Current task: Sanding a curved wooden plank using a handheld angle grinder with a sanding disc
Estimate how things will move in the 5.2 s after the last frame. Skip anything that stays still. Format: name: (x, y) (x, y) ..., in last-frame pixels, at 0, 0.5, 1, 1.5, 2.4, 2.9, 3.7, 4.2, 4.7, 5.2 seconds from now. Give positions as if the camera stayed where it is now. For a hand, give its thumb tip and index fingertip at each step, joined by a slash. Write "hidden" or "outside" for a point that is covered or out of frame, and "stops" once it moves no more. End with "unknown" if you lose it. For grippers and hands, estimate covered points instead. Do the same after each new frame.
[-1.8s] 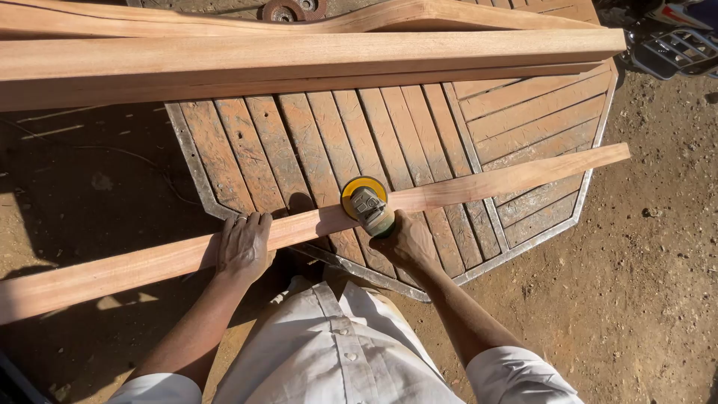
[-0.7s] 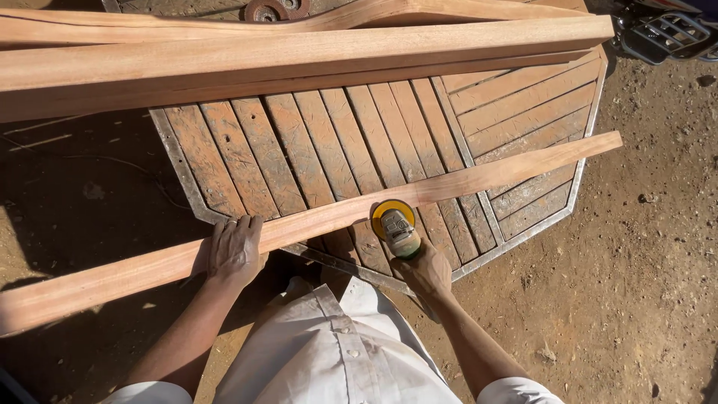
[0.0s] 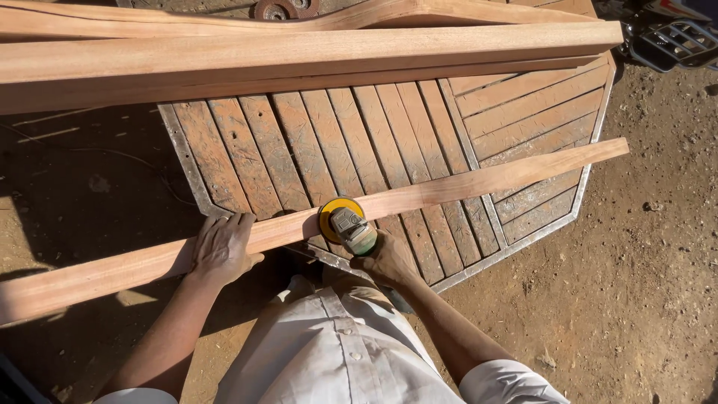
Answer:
angle grinder with yellow sanding disc: (359, 239) (455, 232) (314, 247) (408, 239) (433, 242) (419, 228) (471, 220) (383, 218) (448, 225) (452, 228)
long curved wooden plank: (312, 223) (324, 220) (326, 216) (319, 218) (309, 221) (317, 222) stops
left hand: (254, 258)/(250, 228) (234, 263)/(228, 232) (153, 282)/(131, 253) (152, 283)/(131, 257) (163, 281)/(142, 250) (262, 253)/(259, 227) (259, 248)/(255, 228) stops
right hand: (353, 260)/(363, 247) (435, 243)/(462, 246) (326, 276)/(327, 244) (389, 250)/(401, 255) (417, 255)/(433, 253) (408, 241)/(423, 240) (451, 230)/(470, 232) (373, 237)/(392, 228) (433, 237)/(457, 236) (437, 238)/(458, 244)

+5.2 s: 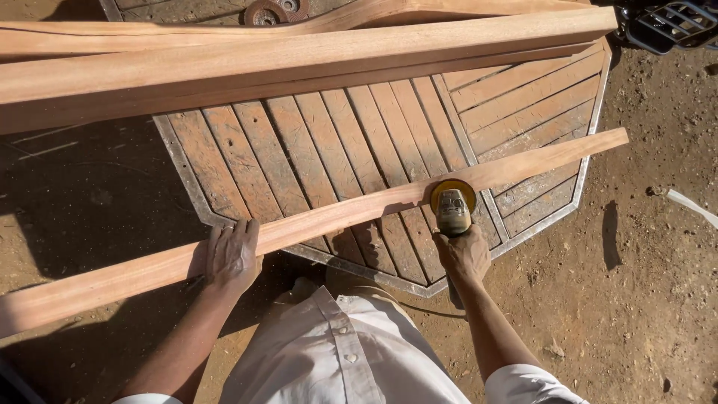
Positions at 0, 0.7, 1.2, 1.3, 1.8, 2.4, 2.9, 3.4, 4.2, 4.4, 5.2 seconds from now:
angle grinder with yellow sanding disc: (453, 224) (390, 228) (458, 215) (421, 219) (463, 222) (385, 235) (481, 219) (398, 209) (408, 203) (509, 191) (489, 198)
long curved wooden plank: (319, 222) (316, 222) (316, 221) (316, 223) (316, 222) (317, 221) (315, 222) (317, 221) (323, 219) (326, 217) (342, 210)
right hand: (438, 236)/(459, 240) (379, 247)/(400, 239) (437, 227)/(459, 228) (405, 238)/(424, 230) (441, 234)/(464, 237) (374, 255)/(394, 244) (464, 226)/(483, 233) (387, 233)/(410, 224) (400, 228)/(422, 220) (490, 207)/(506, 212) (490, 221)/(501, 206)

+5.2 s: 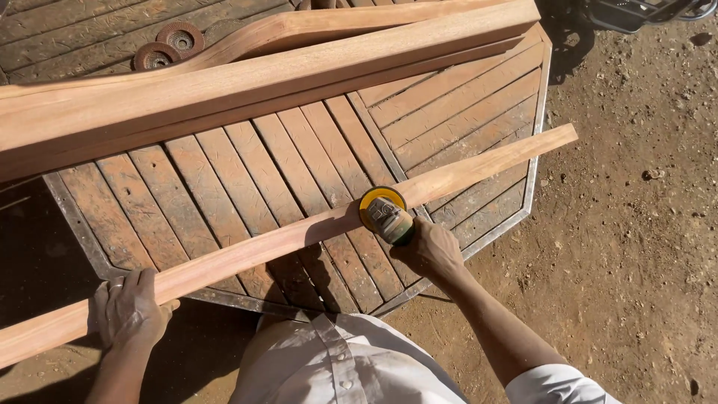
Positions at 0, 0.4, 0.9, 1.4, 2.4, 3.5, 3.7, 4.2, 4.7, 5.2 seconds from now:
angle grinder with yellow sanding disc: (395, 226) (475, 202) (401, 215) (454, 308) (545, 322) (499, 196) (493, 190) (622, 159) (548, 154) (536, 158)
long curved wooden plank: (264, 247) (265, 244) (258, 248) (236, 258) (310, 260) (308, 229) (304, 232) (300, 238) (331, 229) (328, 225)
left hand: (173, 306)/(152, 282) (181, 305)/(155, 277) (179, 306)/(155, 279) (180, 304)/(161, 271) (407, 286)/(390, 265) (380, 167)/(382, 178) (376, 171)/(378, 180) (362, 181)/(364, 182) (377, 167)/(384, 170) (373, 170)/(376, 165)
right hand: (395, 252)/(411, 233) (453, 215)/(468, 227) (396, 242)/(417, 232) (429, 316)/(440, 316) (531, 340)/(530, 333) (492, 212)/(502, 202) (491, 209)/(497, 198) (604, 163)/(618, 171) (548, 169)/(548, 165) (534, 175)/(538, 168)

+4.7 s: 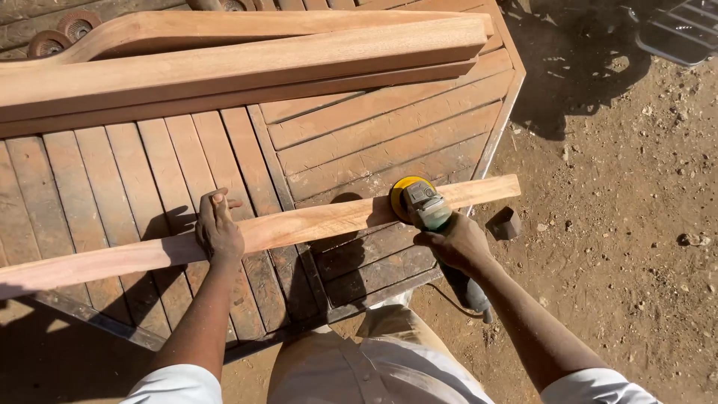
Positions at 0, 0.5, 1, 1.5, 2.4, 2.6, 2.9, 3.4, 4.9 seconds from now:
angle grinder with yellow sanding disc: (433, 215) (414, 218) (545, 220) (330, 227) (455, 201) (354, 226) (461, 199) (556, 215) (349, 237)
long curved wooden plank: (137, 257) (133, 252) (144, 249) (130, 252) (146, 248) stops
left hand: (211, 196)/(228, 199) (198, 199)/(219, 191) (204, 198)/(222, 192) (184, 204)/(207, 191) (197, 200)/(212, 193) stops
right hand: (420, 235)/(437, 227) (399, 239)/(420, 229) (520, 218)/(539, 231) (339, 258)/(353, 230) (443, 225)/(452, 218) (364, 254)/(382, 233) (449, 223)/(456, 215) (530, 221)/(540, 226) (361, 268)/(373, 241)

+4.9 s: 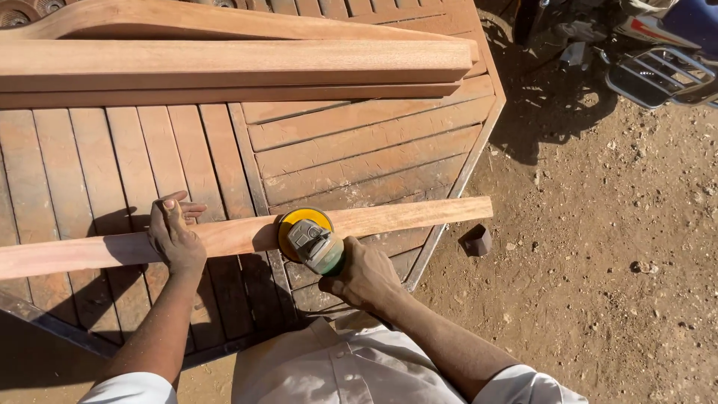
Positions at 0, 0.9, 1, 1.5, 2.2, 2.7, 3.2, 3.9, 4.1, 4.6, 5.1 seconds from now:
angle grinder with yellow sanding disc: (322, 251) (345, 251) (325, 253) (529, 258) (337, 232) (459, 254) (348, 232) (394, 242) (296, 261) (527, 243) (377, 248)
long curved wooden plank: (101, 251) (102, 253) (102, 253) (106, 252) (86, 258) (86, 259) (97, 258) (98, 257) (100, 254) stops
right hand: (332, 284)/(346, 256) (344, 284)/(360, 258) (328, 282)/(345, 260) (506, 253)/(521, 267) (333, 260)/(349, 245) (434, 262)/(453, 266) (338, 259)/(357, 248) (388, 267)/(398, 254) (305, 296)/(319, 263) (504, 242)/(517, 245) (366, 278)/(380, 263)

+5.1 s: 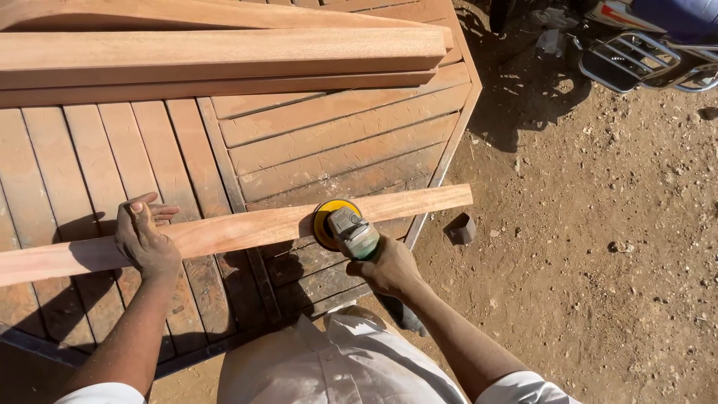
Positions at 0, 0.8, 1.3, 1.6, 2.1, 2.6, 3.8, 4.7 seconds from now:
angle grinder with yellow sanding disc: (359, 240) (528, 244) (300, 262) (422, 225) (466, 234) (288, 231) (368, 216) (284, 263)
long curved wooden plank: (70, 258) (83, 255) (81, 255) (75, 255) (50, 259) (41, 264) (35, 270) (48, 267)
left hand: (133, 202)/(156, 199) (136, 200)/(155, 199) (140, 200)/(157, 198) (134, 202)/(157, 200) (127, 205)/(152, 196) (108, 211)/(136, 197) stops
right hand: (349, 271)/(363, 255) (505, 242)/(514, 247) (323, 291)/(331, 266) (406, 246)/(419, 247) (443, 236)/(459, 244) (293, 264)/(310, 237) (350, 239)/(364, 241) (293, 297)/(308, 267)

